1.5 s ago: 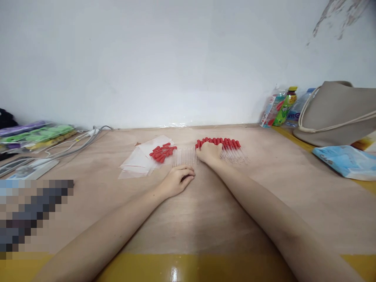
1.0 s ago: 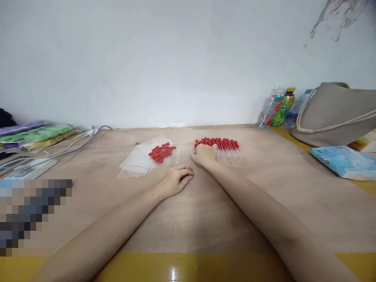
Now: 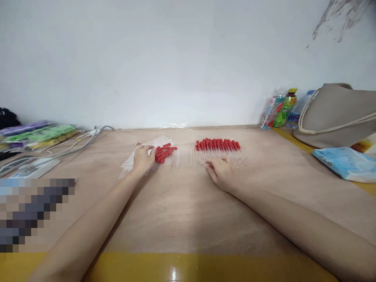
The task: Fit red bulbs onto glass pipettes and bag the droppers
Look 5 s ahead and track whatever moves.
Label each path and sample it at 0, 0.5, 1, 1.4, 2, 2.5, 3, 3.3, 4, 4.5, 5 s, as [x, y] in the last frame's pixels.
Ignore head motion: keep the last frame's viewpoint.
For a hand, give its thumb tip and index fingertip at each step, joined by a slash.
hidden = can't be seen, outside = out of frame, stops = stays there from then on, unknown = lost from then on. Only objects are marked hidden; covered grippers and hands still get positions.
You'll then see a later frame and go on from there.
red rubber bulb: hidden [151, 151] [173, 163] [195, 174] [195, 177] [193, 181] [193, 181] [194, 179] hidden hidden hidden
clear glass pipette: [208, 163] [211, 166] [210, 169] [210, 172] [209, 175] [209, 178] [207, 180] [208, 180] hidden hidden hidden
left hand: [155, 149]/[155, 149] [154, 147]/[156, 153] [188, 177]/[193, 175] [197, 177]/[199, 175] [198, 178]/[200, 178] [200, 183]/[199, 182] [198, 183]/[198, 182] [198, 181]/[199, 173] [197, 180]/[197, 179] stops
right hand: [208, 166]/[206, 165] [215, 171]/[211, 167] [215, 172]/[212, 171] [215, 174]/[212, 173] [213, 175]/[209, 177] [212, 178]/[209, 180] [206, 179]/[210, 185] [210, 180]/[214, 185] [201, 148]/[202, 153] [198, 150]/[204, 154] [194, 156]/[195, 157]

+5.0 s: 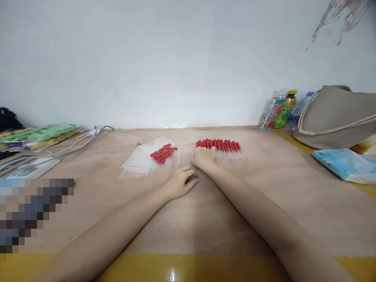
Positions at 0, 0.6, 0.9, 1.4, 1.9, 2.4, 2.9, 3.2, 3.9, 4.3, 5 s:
red rubber bulb: hidden hidden hidden hidden [193, 176] [193, 171] [195, 175] [194, 176] [194, 180] [203, 164] [208, 142]
clear glass pipette: hidden [203, 158] [219, 166] [218, 172] [216, 171] [207, 170] [208, 174] [207, 175] [207, 179] [214, 171] [210, 153]
left hand: [198, 180]/[198, 179] [179, 164]/[178, 164] [161, 154]/[159, 152] [160, 152]/[158, 153] [196, 178]/[197, 175] [194, 172]/[196, 172] [196, 177]/[199, 177] [197, 178]/[198, 178] [198, 183]/[199, 181] [194, 177]/[194, 169] [194, 178]/[195, 176]
right hand: [195, 156]/[196, 157] [202, 159]/[203, 160] [223, 173]/[217, 165] [224, 175]/[223, 176] [220, 174]/[214, 170] [212, 172]/[206, 170] [210, 175]/[206, 175] [210, 176]/[207, 177] [205, 179]/[207, 186] [214, 175]/[219, 183] [209, 150]/[210, 149]

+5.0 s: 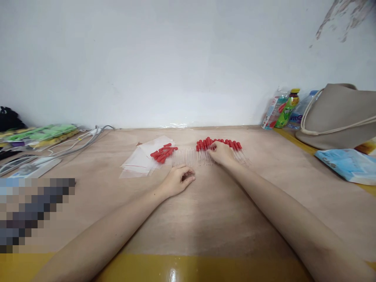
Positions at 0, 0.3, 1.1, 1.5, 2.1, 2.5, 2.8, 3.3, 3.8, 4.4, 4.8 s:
red rubber bulb: hidden hidden hidden hidden hidden hidden [170, 146] [192, 175] [193, 172] [195, 176] [194, 180]
clear glass pipette: hidden hidden hidden hidden [199, 155] [214, 163] [214, 166] [214, 169] [209, 173] [210, 177] [210, 179]
left hand: [194, 178]/[195, 176] [195, 177]/[196, 176] [194, 178]/[195, 176] [194, 177]/[195, 176] [184, 166]/[181, 169] [173, 151]/[170, 152] [175, 149]/[172, 152] [196, 177]/[198, 175] [196, 173]/[196, 173] [197, 177]/[200, 177] [199, 183]/[200, 180]
right hand: [210, 150]/[211, 148] [209, 148]/[210, 146] [196, 155]/[197, 156] [194, 155]/[194, 156] [201, 154]/[202, 154] [219, 168]/[215, 165] [219, 169]/[216, 169] [218, 170]/[215, 169] [213, 176]/[211, 176] [213, 178]/[210, 180] [212, 179]/[210, 181]

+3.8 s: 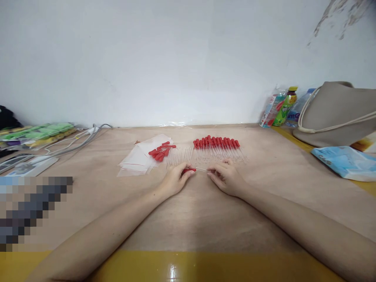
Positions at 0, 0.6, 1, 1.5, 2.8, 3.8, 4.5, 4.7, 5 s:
red rubber bulb: [191, 170] [192, 174] [191, 178] [191, 179] [197, 147] hidden hidden hidden hidden
clear glass pipette: [207, 171] [208, 175] [207, 176] [206, 178] hidden hidden hidden hidden hidden
clear glass pipette: hidden hidden hidden hidden hidden [192, 153] [214, 164] stops
left hand: [194, 171]/[194, 171] [195, 175]/[197, 175] [197, 180]/[197, 178] [197, 182]/[198, 179] [195, 178]/[198, 176] [162, 154]/[159, 156] [160, 152]/[158, 153] [159, 151]/[156, 151] [162, 155]/[160, 150]
right hand: [211, 174]/[208, 174] [210, 176]/[208, 178] [209, 177]/[208, 179] [204, 177]/[207, 184] [193, 149]/[197, 151] [192, 156]/[195, 158] [218, 168]/[218, 167] [217, 169]/[215, 164] [216, 169]/[213, 166]

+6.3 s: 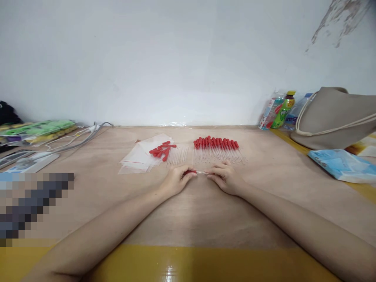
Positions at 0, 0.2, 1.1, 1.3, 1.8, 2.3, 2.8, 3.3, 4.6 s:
red rubber bulb: [192, 172] [193, 175] [192, 177] [198, 165] [192, 145] [189, 147] stops
clear glass pipette: [207, 173] [208, 175] [206, 176] [211, 171] [192, 156] [191, 156] stops
red rubber bulb: [165, 158] [165, 158] [165, 158] [165, 158] [165, 158] [165, 158] [162, 157] [188, 174] [193, 173]
clear glass pipette: hidden hidden hidden hidden hidden hidden [197, 162] [210, 174] [207, 174]
left hand: [196, 173]/[197, 174] [197, 177]/[198, 177] [198, 180]/[197, 178] [192, 175]/[190, 164] [191, 175]/[191, 175] [187, 171]/[186, 171] [166, 157]/[161, 159] [188, 175]/[188, 174] [195, 175]/[200, 175]
right hand: [210, 176]/[205, 174] [210, 176]/[205, 175] [204, 177]/[208, 182] [211, 171]/[213, 177] [191, 150]/[194, 155] [192, 155]/[195, 158] [195, 164]/[198, 167] [210, 175]/[211, 168] [208, 174]/[203, 174]

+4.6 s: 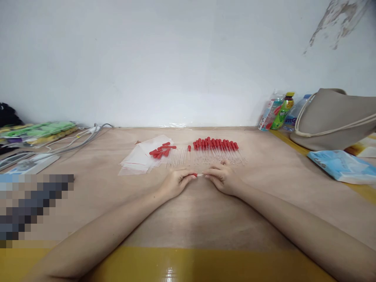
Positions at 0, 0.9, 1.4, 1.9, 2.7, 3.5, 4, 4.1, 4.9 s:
red rubber bulb: [193, 175] [193, 177] [190, 173] [196, 147] [192, 148] stops
clear glass pipette: [207, 175] [205, 177] [203, 177] [196, 158] hidden hidden [192, 158] stops
red rubber bulb: hidden hidden hidden hidden [162, 155] [163, 152] [190, 175] [190, 175] [193, 172]
clear glass pipette: hidden hidden hidden hidden hidden [186, 154] [214, 174] [211, 174] [207, 171]
left hand: [195, 176]/[200, 176] [197, 180]/[200, 177] [193, 177]/[195, 169] [190, 175]/[191, 167] [165, 154]/[164, 151] [167, 152]/[167, 152] [188, 178]/[193, 171] [191, 178]/[193, 168] [193, 176]/[199, 168]
right hand: [208, 175]/[203, 175] [204, 177]/[202, 179] [202, 177]/[199, 177] [199, 151]/[199, 151] [185, 156]/[188, 159] [186, 155]/[188, 158] [219, 172]/[221, 172] [214, 175]/[214, 171] [210, 174]/[204, 172]

